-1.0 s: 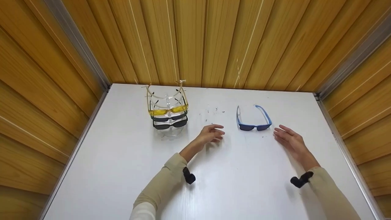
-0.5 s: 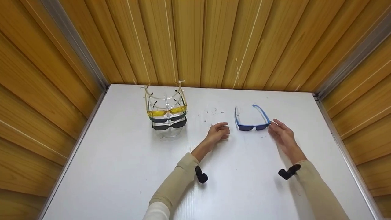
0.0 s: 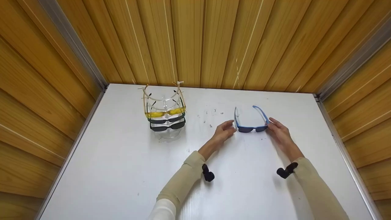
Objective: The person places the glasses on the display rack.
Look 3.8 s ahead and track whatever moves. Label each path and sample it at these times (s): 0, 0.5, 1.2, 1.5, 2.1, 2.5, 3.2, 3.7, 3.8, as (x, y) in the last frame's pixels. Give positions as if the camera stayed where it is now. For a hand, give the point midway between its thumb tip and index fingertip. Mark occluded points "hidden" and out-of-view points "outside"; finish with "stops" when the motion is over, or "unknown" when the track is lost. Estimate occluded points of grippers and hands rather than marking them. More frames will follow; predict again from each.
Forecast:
blue-framed sunglasses: (254, 127) (253, 129) (250, 133) (248, 133) (244, 137) (237, 135) (224, 130) (216, 127) (214, 126)
left hand: (239, 128) (242, 127) (236, 126) (233, 125) (227, 128) (221, 127) (206, 122) (197, 119) (194, 118)
right hand: (273, 123) (273, 125) (271, 129) (271, 130) (266, 133) (261, 130) (250, 124) (243, 121) (241, 120)

